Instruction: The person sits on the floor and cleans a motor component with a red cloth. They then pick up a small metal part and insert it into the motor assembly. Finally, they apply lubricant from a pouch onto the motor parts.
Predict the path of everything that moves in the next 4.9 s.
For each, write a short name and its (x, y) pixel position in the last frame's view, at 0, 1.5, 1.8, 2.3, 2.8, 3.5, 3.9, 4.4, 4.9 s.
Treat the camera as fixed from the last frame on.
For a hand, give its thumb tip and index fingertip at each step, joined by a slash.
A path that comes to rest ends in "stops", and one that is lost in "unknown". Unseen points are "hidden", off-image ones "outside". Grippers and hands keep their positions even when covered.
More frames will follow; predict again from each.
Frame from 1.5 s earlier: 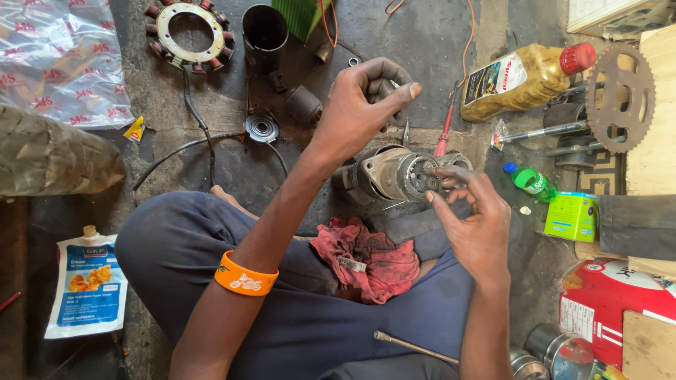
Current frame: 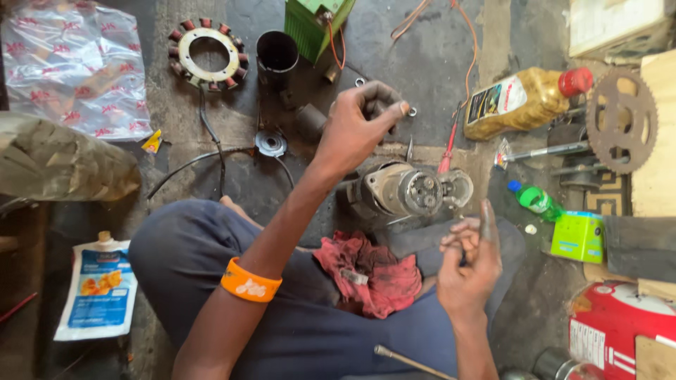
left hand: (406, 101)/(399, 105) (286, 29)/(299, 30) (292, 29)/(303, 32) (302, 38)/(310, 39) (307, 39)/(314, 43) (319, 63)/(310, 76) (313, 71)/(307, 84) (325, 53)/(318, 65) (326, 53)/(328, 75)
right hand: (446, 235)/(462, 193) (324, 149)/(346, 126) (324, 161)/(341, 142) (298, 172)/(303, 157) (288, 178)/(299, 158) (394, 286)/(390, 273) (444, 267)/(446, 253) (431, 209)/(439, 186) (446, 198)/(450, 185)

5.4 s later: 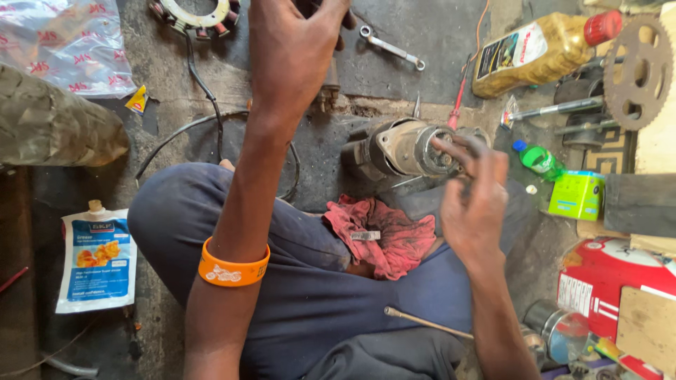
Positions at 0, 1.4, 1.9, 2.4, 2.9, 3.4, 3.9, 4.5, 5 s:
blue and white grease pouch: (98, 260) (98, 260) (98, 260) (130, 252) (140, 255) (348, 314) (460, 205) (441, 188) (434, 197)
right hand: (467, 185)/(470, 142) (368, 230)/(354, 209) (356, 254)/(351, 232) (370, 278)/(363, 256) (386, 283)/(379, 258) (399, 263)/(398, 223) (478, 178)/(515, 137) (454, 179)/(474, 141) (464, 182)/(504, 139)

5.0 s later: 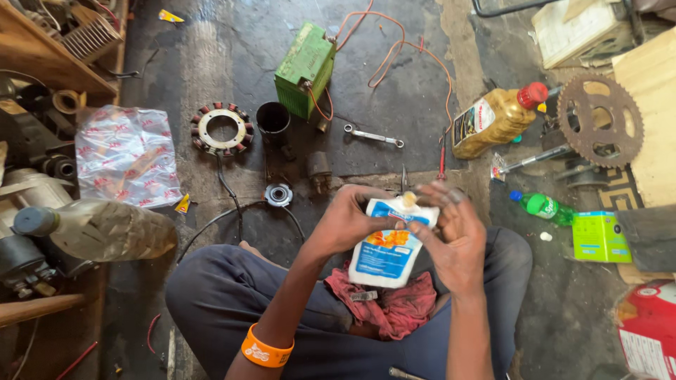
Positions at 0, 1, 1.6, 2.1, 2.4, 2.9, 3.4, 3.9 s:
blue and white grease pouch: (390, 242) (380, 259) (376, 261) (351, 226) (343, 207) stops
left hand: (402, 226)/(401, 211) (399, 235)/(401, 223) (397, 238)/(399, 226) (371, 198)/(367, 185) (357, 177)/(355, 172) (356, 176)/(353, 174) stops
right hand: (413, 226)/(435, 186) (415, 234)/(419, 209) (415, 237)/(418, 213) (442, 241)/(448, 216) (449, 244)/(431, 208) (448, 240)/(421, 211) (438, 236)/(414, 204) (427, 228)/(406, 191)

